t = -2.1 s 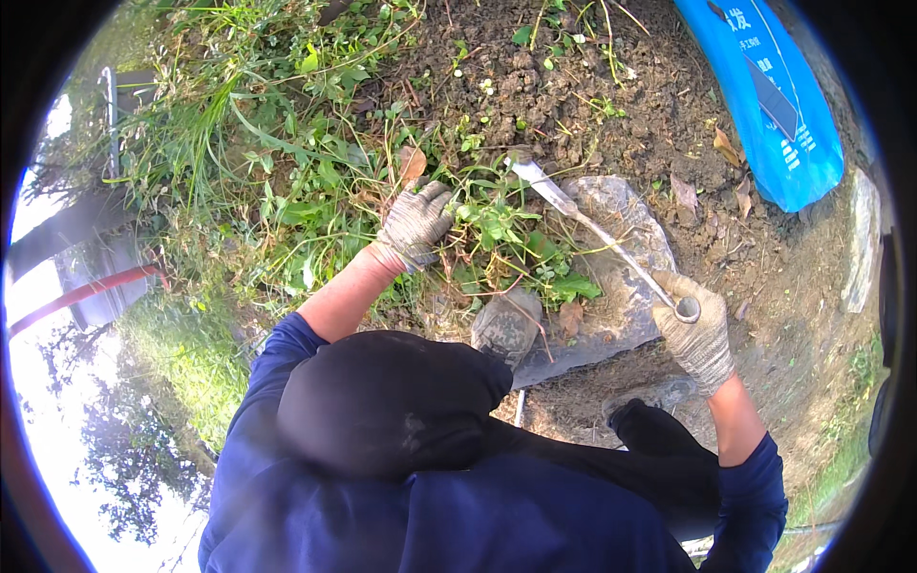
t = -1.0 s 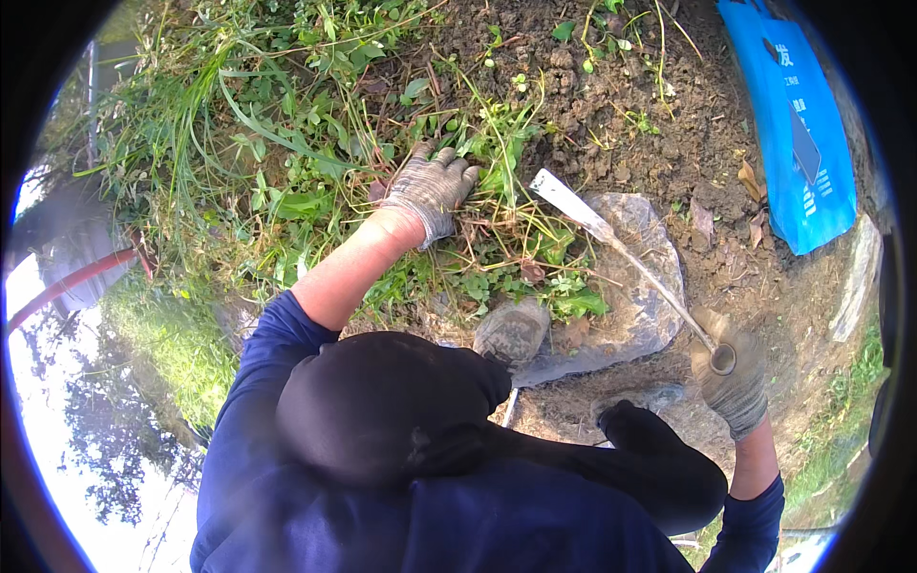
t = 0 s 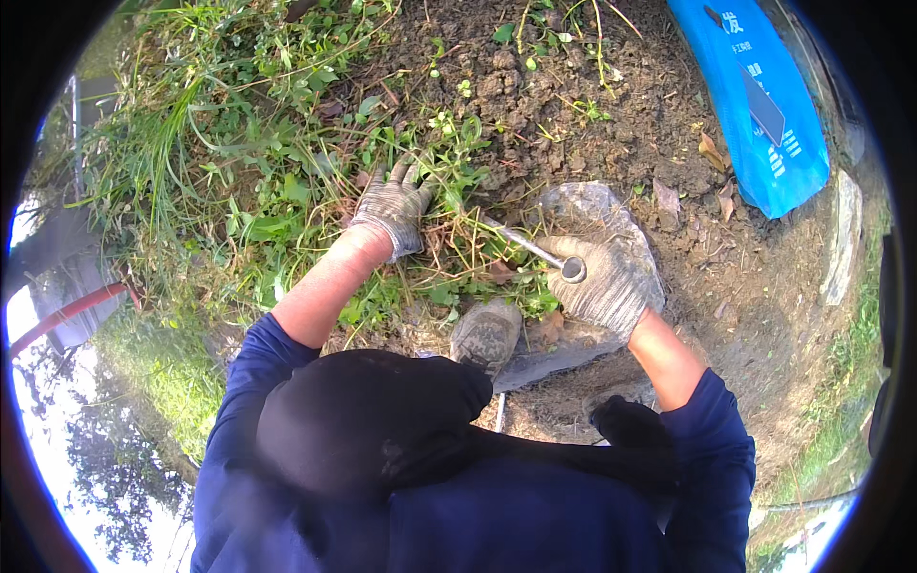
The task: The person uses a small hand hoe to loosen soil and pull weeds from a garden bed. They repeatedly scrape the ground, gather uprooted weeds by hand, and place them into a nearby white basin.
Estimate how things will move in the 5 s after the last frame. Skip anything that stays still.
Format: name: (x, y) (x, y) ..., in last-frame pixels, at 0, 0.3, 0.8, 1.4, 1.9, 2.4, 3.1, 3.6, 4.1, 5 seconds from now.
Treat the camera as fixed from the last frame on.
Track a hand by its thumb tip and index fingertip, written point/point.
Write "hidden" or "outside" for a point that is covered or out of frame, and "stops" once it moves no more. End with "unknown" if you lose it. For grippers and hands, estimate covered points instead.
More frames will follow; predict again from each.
small metal hand hoe: (523, 242) (533, 274) (622, 205) (630, 226) (629, 240) (628, 240) (635, 245) (588, 218) (589, 174) (548, 268)
bunch of uprooted green weeds: (447, 208) (452, 224) (395, 216) (422, 260) (513, 223) (517, 250) (391, 292) (510, 262) (526, 251) (489, 261)
left hand: (413, 232)/(428, 177) (417, 245)/(437, 197) (377, 212)/(379, 189) (375, 283)/(382, 245) (470, 214)/(511, 195) (466, 239)/(494, 227) (339, 335)/(353, 325) (451, 241)/(511, 208) (475, 241)/(507, 220) (441, 274)/(465, 229)
right hand: (554, 285)/(539, 254) (583, 335)/(572, 296) (674, 313)/(681, 279) (698, 305)/(692, 269) (665, 331)/(668, 299) (657, 326)/(660, 286) (679, 339)/(685, 301) (699, 267)/(670, 241) (671, 177)/(647, 152) (591, 334)/(586, 304)

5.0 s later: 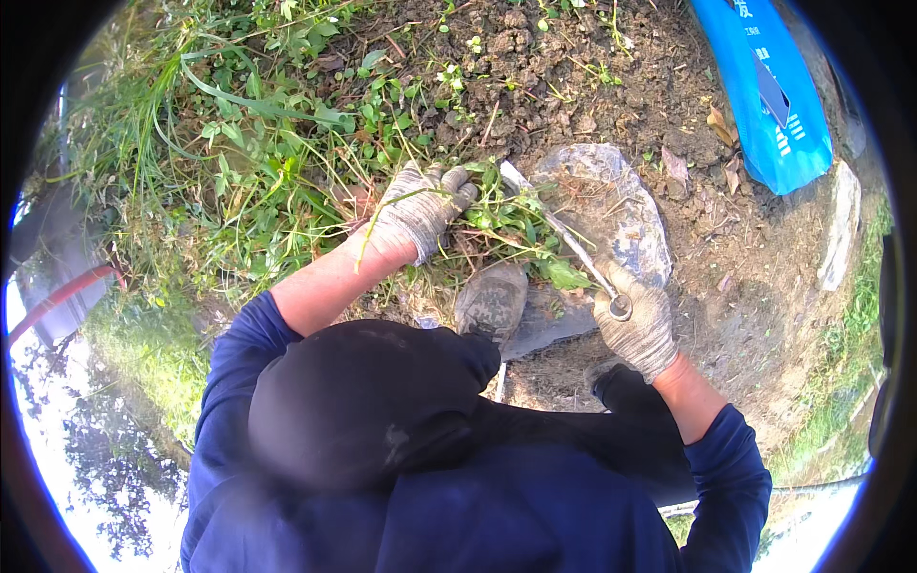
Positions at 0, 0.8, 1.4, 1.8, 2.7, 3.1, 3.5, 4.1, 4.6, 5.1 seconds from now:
small metal hand hoe: (559, 229) (638, 230) (601, 214) (632, 244) (509, 159) (508, 117) (522, 166) (483, 93) (553, 42) (574, 25)
bunch of uprooted green weeds: (494, 222) (465, 222) (497, 163) (487, 185) (456, 142) (432, 134) (432, 123) (437, 117) (466, 131) (467, 128)
left hand: (444, 235)/(469, 189) (402, 239)/(423, 212) (458, 142)/(491, 96) (453, 180)/(472, 148) (416, 123)/(447, 86) (394, 116)/(403, 75) (395, 109)/(392, 58) (418, 119)/(417, 75) (423, 122)/(440, 96) (431, 130)/(440, 98)
right hand: (603, 298)/(598, 267) (672, 302)/(674, 270) (597, 277)/(614, 230) (670, 327)/(666, 291) (536, 202)/(529, 169) (558, 182)/(553, 153) (572, 241)/(572, 210) (550, 172)/(543, 134) (653, 116)/(637, 86) (687, 60)/(657, 40)

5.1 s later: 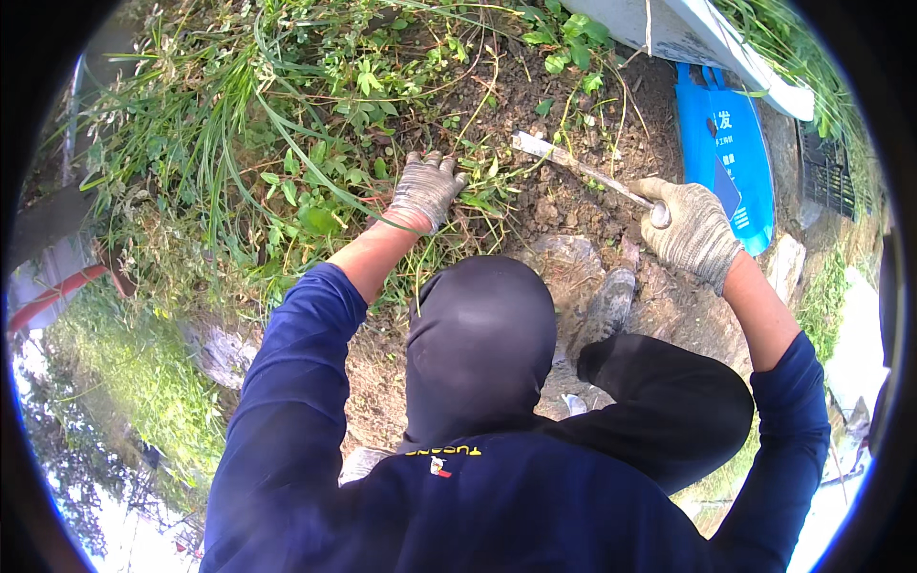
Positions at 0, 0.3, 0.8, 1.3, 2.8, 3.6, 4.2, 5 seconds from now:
small metal hand hoe: (587, 170) (584, 181) (573, 159) (543, 169) (501, 124) (567, 130) (488, 75) (483, 97)
bunch of uprooted green weeds: (476, 203) (472, 206) (454, 246) (433, 228) (433, 228) (433, 228) (386, 224) (438, 224)
left hand: (450, 204)/(459, 175) (451, 209)/(458, 173) (417, 254)/(435, 236) (410, 145)/(424, 101) (393, 115)/(387, 95) (259, 199)/(247, 190) (327, 243)/(324, 199) (414, 87)/(415, 74)
right hand: (656, 216)/(641, 191) (645, 232)/(636, 207) (639, 201)/(625, 178) (588, 196)/(573, 174) (560, 161)/(543, 138) (628, 198)/(624, 174) (511, 98)/(499, 77) (528, 135)/(518, 108)

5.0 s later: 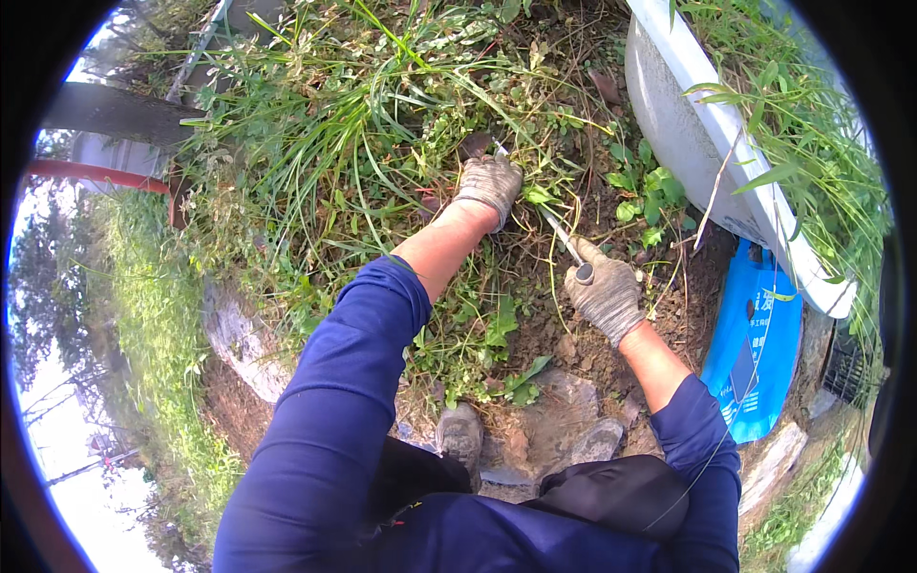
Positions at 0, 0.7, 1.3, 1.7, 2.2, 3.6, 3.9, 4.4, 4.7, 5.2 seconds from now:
small metal hand hoe: (552, 222) (586, 249) (588, 277) (649, 312) (669, 249) (620, 267) (635, 268) (657, 256) (636, 251) (678, 331)
bunch of uprooted green weeds: (466, 322) (433, 292) (508, 264) (500, 296) (483, 307) (509, 297) (512, 298) (509, 299) (511, 297) (597, 272)
left hand: (497, 186)/(503, 173) (386, 261)/(405, 237) (499, 219)/(516, 195) (458, 288)/(479, 275) (463, 295)/(471, 269) (474, 297)/(490, 277) (476, 296)/(492, 279) (479, 290)/(492, 280) (475, 289)/(490, 276) (559, 256)/(587, 248)
right hand: (577, 273)/(578, 243) (626, 320)/(623, 290) (621, 337)/(619, 304) (662, 390)/(668, 369) (684, 293)/(685, 293) (599, 318)/(615, 302) (628, 328)/(638, 313) (660, 297)/(665, 286) (624, 288)/(638, 273) (669, 420)/(683, 399)

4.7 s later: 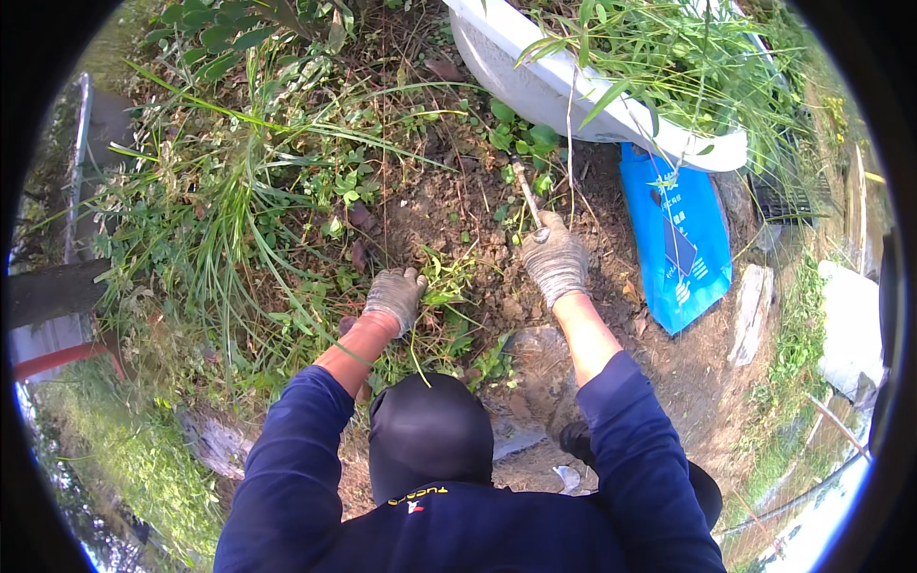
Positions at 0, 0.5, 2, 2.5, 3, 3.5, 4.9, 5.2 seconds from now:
small metal hand hoe: (530, 201) (599, 248) (582, 220) (579, 205) (563, 224) (574, 206) (585, 225) (575, 221)
bunch of uprooted green weeds: (443, 291) (504, 233) (512, 177) (511, 176) (517, 185) (492, 201) (531, 179) (535, 174)
left hand: (409, 300)/(416, 282) (466, 237)/(487, 218) (502, 154)/(523, 137) (497, 157)/(493, 141) (481, 184)/(493, 172) (449, 201)/(468, 178) (513, 170)/(529, 144) (537, 160)/(520, 139)
right hand: (534, 237)/(540, 218) (631, 322)/(633, 299) (593, 249)/(588, 233) (591, 225)/(585, 215) (570, 279)/(575, 253) (599, 257)/(599, 240) (594, 256)/(594, 246) (577, 243)/(583, 235)

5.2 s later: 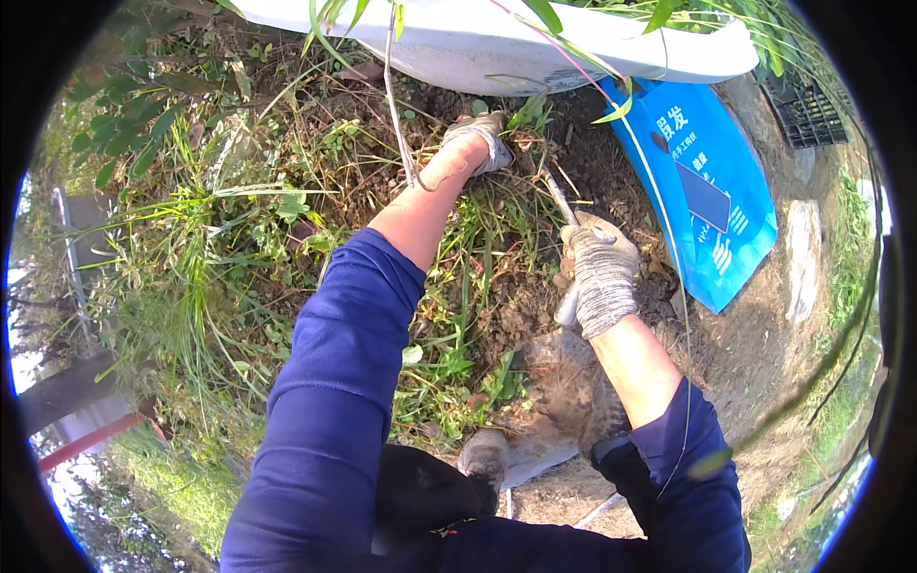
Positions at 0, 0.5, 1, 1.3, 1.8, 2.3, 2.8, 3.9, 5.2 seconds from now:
small metal hand hoe: (560, 199) (553, 202) (614, 281) (627, 288) (647, 301) (610, 255) (589, 263) (541, 241) (381, 98)
bunch of uprooted green weeds: (516, 150) (515, 157) (554, 206) (545, 211) (443, 287) (425, 333) (505, 265) (418, 344) (440, 326)
left hand: (511, 135)/(489, 115) (499, 176)/(489, 149) (526, 187)/(540, 167) (542, 182)/(548, 145) (402, 298)/(410, 279) (381, 344)/(393, 324) (472, 258)/(510, 224) (385, 345)/(391, 328) (408, 327)/(413, 320)
right hand: (567, 227)/(578, 213) (554, 238)/(561, 217) (636, 346)/(639, 321) (648, 330)/(646, 303) (687, 363)/(688, 339) (643, 324)/(646, 306) (639, 315)/(634, 290) (599, 301)/(595, 279) (423, 124)/(429, 123)

